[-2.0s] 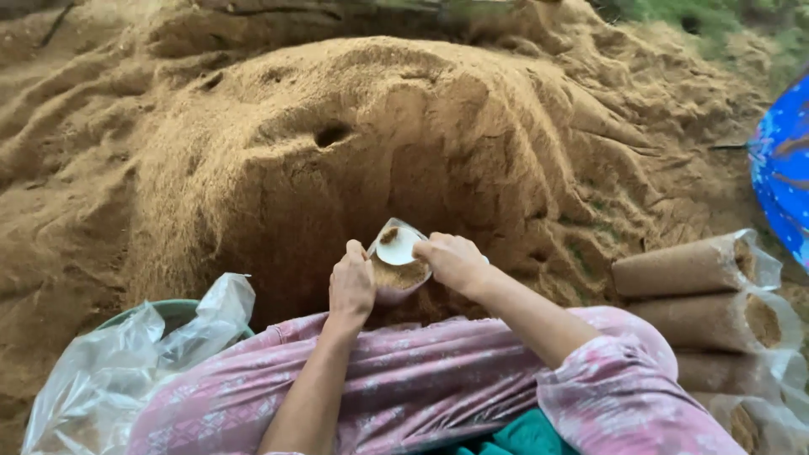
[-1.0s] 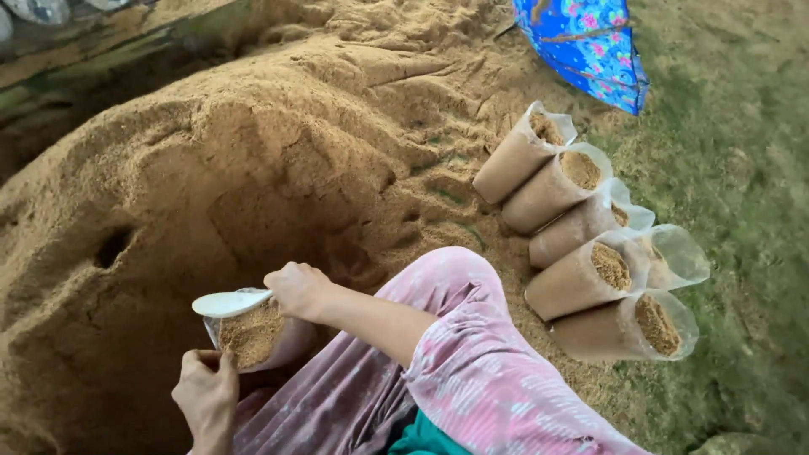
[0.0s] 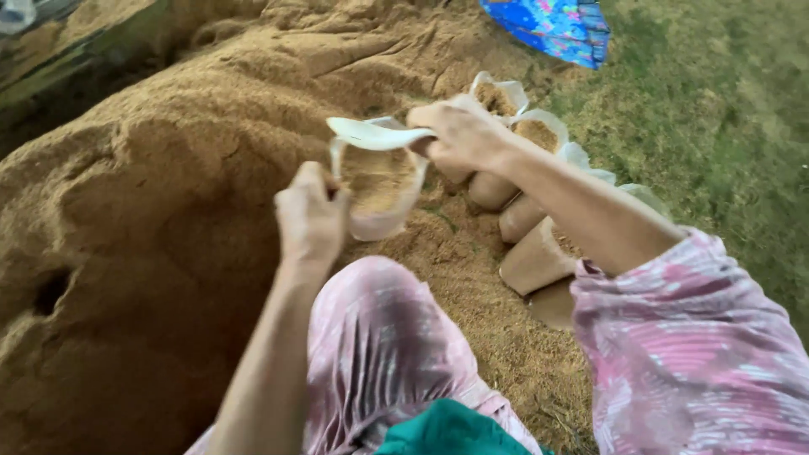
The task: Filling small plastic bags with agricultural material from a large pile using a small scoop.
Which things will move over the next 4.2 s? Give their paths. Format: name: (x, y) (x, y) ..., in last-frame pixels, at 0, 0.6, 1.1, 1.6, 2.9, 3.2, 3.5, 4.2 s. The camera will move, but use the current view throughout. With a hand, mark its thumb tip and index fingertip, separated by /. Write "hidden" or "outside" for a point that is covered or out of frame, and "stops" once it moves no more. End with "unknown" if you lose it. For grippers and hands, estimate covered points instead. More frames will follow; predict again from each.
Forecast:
white plastic scoop: (377, 134) (483, 204) (505, 203) (504, 212) (509, 182) (410, 124) (258, 213) (248, 282)
sawdust-filled plastic bag: (377, 183) (481, 240) (498, 238) (503, 246) (505, 299) stops
left hand: (344, 189)/(335, 187) (459, 248)/(453, 248) (485, 258)/(482, 259) (496, 272)/(497, 275) (267, 277)/(262, 265) outside outside outside
right hand: (420, 143)/(423, 141) (516, 208)/(508, 209) (532, 209)/(530, 211) (534, 219)/(531, 218) (523, 184)/(522, 171) (441, 132)/(421, 102) (288, 203)/(273, 191) (270, 275)/(255, 266)

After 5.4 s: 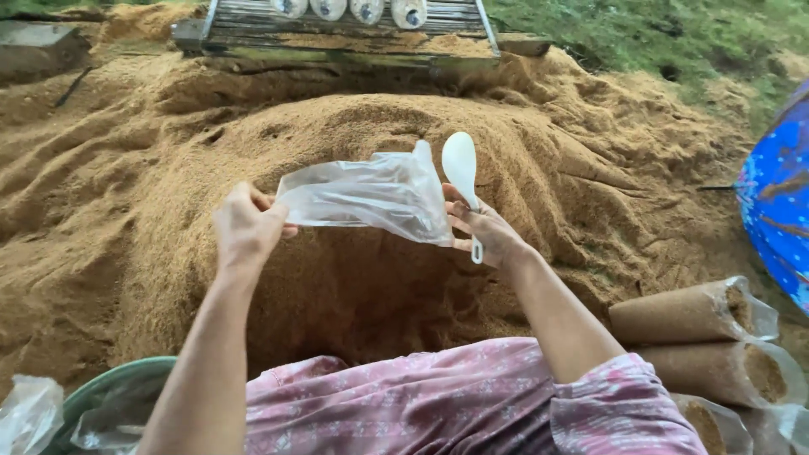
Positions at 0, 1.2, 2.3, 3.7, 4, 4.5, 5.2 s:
white plastic scoop: (464, 179) (540, 140) (438, 186) (438, 194) (393, 118) (377, 137) (352, 129)
clear plastic bag: (367, 197) (375, 215) (389, 233) (347, 279) (347, 282) (360, 238) (370, 225)
left hand: (283, 216)/(274, 219) (284, 234)/(284, 235) (313, 218)/(309, 216) (259, 271)/(263, 269) (239, 292)/(267, 283) (273, 275)/(288, 269) (285, 235)/(290, 233)
right hand: (451, 200)/(444, 186) (509, 170)/(491, 144) (452, 209)/(436, 203) (469, 208)/(467, 207) (431, 133)/(420, 125) (400, 147)/(401, 145) (441, 210)/(440, 205)

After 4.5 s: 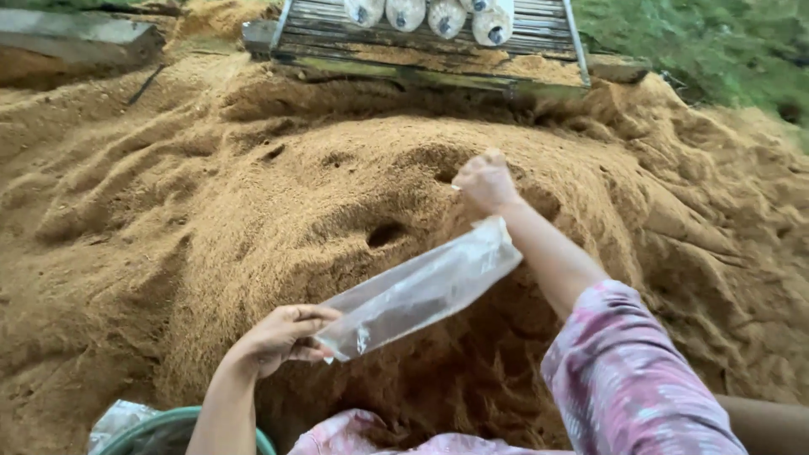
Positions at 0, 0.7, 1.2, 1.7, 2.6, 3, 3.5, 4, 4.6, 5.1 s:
white plastic scoop: (458, 186) (477, 246) stops
clear plastic bag: (420, 291) (438, 287) (439, 287) (431, 309) (467, 343) (474, 352) (480, 374) (431, 328) (414, 317) (430, 327)
left hand: (323, 323)/(339, 316) (343, 285)/(346, 276) (359, 285)/(337, 248) (319, 278)/(326, 249) (360, 330)/(362, 252) (367, 263)/(373, 255) (378, 278)/(396, 267) (345, 262)/(348, 256) (319, 253)/(324, 251) (341, 277)/(337, 272)
right hand: (472, 186)/(473, 184) (526, 288)/(525, 280) (537, 276)/(530, 280) (562, 339)/(527, 274) (493, 332)/(481, 304) (415, 319)/(409, 297) (401, 301)/(398, 288) (428, 330)/(411, 314) (502, 331)/(472, 279) (512, 300)/(513, 298)

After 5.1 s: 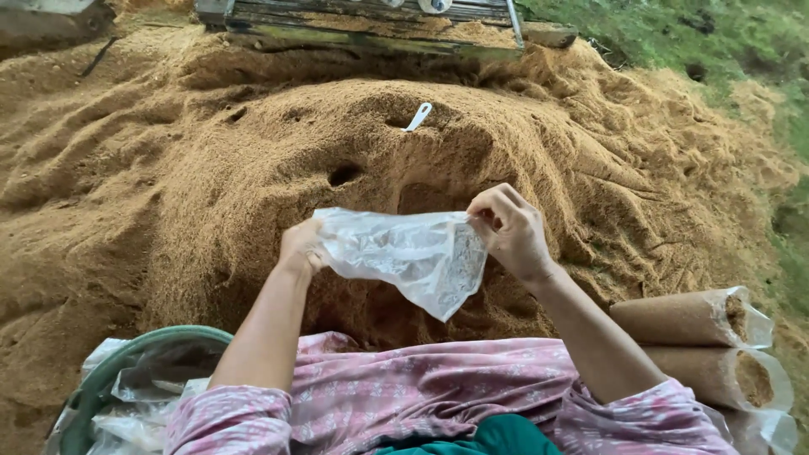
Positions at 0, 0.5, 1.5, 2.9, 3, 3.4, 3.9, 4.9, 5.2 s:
clear plastic bag: (404, 257) (410, 265) (421, 286) (410, 297) (410, 293) (411, 298) (403, 304) (402, 292) (403, 300)
left hand: (324, 227)/(319, 224) (333, 230)/(331, 238) (412, 278)/(388, 250) (383, 290)/(379, 277) (377, 281)/(380, 274) (401, 265)/(395, 260) (387, 262)/(388, 264) (370, 263)/(379, 260) (376, 268)/(384, 253)
right hand: (468, 216)/(468, 212) (455, 231)/(458, 229) (445, 275)/(445, 269) (435, 260)/(431, 264) (437, 263)/(435, 269) (426, 269)/(425, 266) (421, 270)/(417, 261) (427, 270)/(418, 260) (425, 261)/(415, 258)

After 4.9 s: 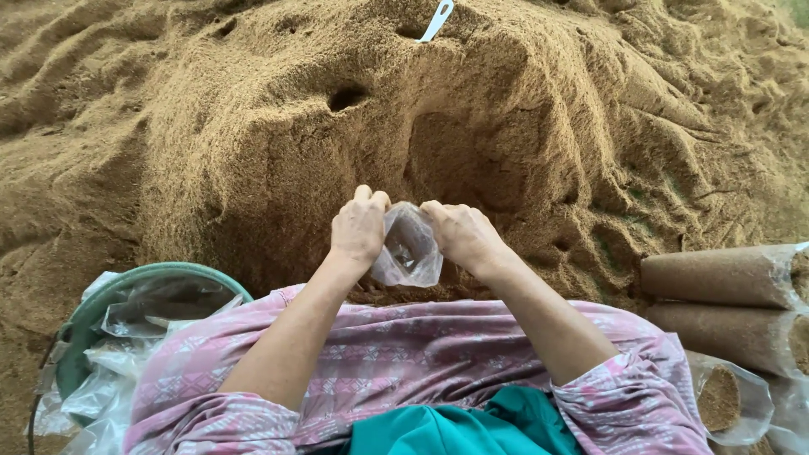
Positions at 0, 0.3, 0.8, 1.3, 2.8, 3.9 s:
clear plastic bag: (407, 248) (408, 256) (409, 259) (409, 253) (405, 244) (406, 231)
left hand: (373, 215)/(383, 212) (379, 221)/(389, 205) (381, 225)/(387, 215) (387, 216)/(391, 217) (366, 224)/(379, 209) (370, 238)/(377, 211)
right hand: (435, 225)/(425, 214) (434, 214)/(423, 211) (434, 218)/(427, 218) (422, 222)/(406, 210) (432, 214)/(426, 213) (424, 220)/(409, 196)

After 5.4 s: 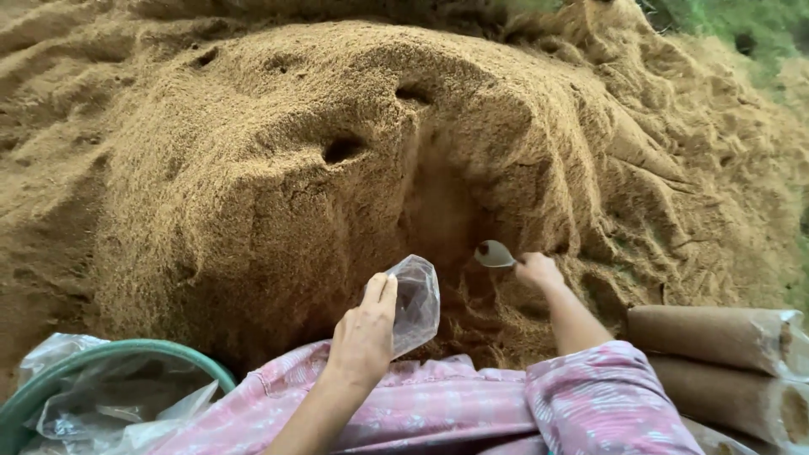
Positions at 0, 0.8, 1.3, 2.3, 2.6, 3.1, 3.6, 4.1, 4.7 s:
white plastic scoop: (497, 255) (452, 208) (448, 221) (463, 224) (469, 272) (440, 238) (446, 190) (453, 255) (494, 221)
clear plastic bag: (413, 305) (412, 294) (408, 273) (412, 282) (406, 296) (414, 287) (415, 280) (416, 286) (418, 279)
left hand: (377, 325)/(386, 277) (378, 315)/(387, 272) (386, 302)/(388, 257) (393, 323)/(384, 262) (396, 346)/(384, 267) (391, 326)/(386, 259) (382, 298)/(389, 250) (390, 295)/(389, 245) (389, 304)/(392, 248)
right hand: (522, 268)/(521, 263) (456, 214)/(453, 212) (477, 230)/(473, 232) (517, 231)/(502, 228) (489, 275)/(492, 271) (443, 244)/(444, 238) (463, 209)/(464, 203) (492, 256)/(486, 244) (543, 227)/(532, 218)

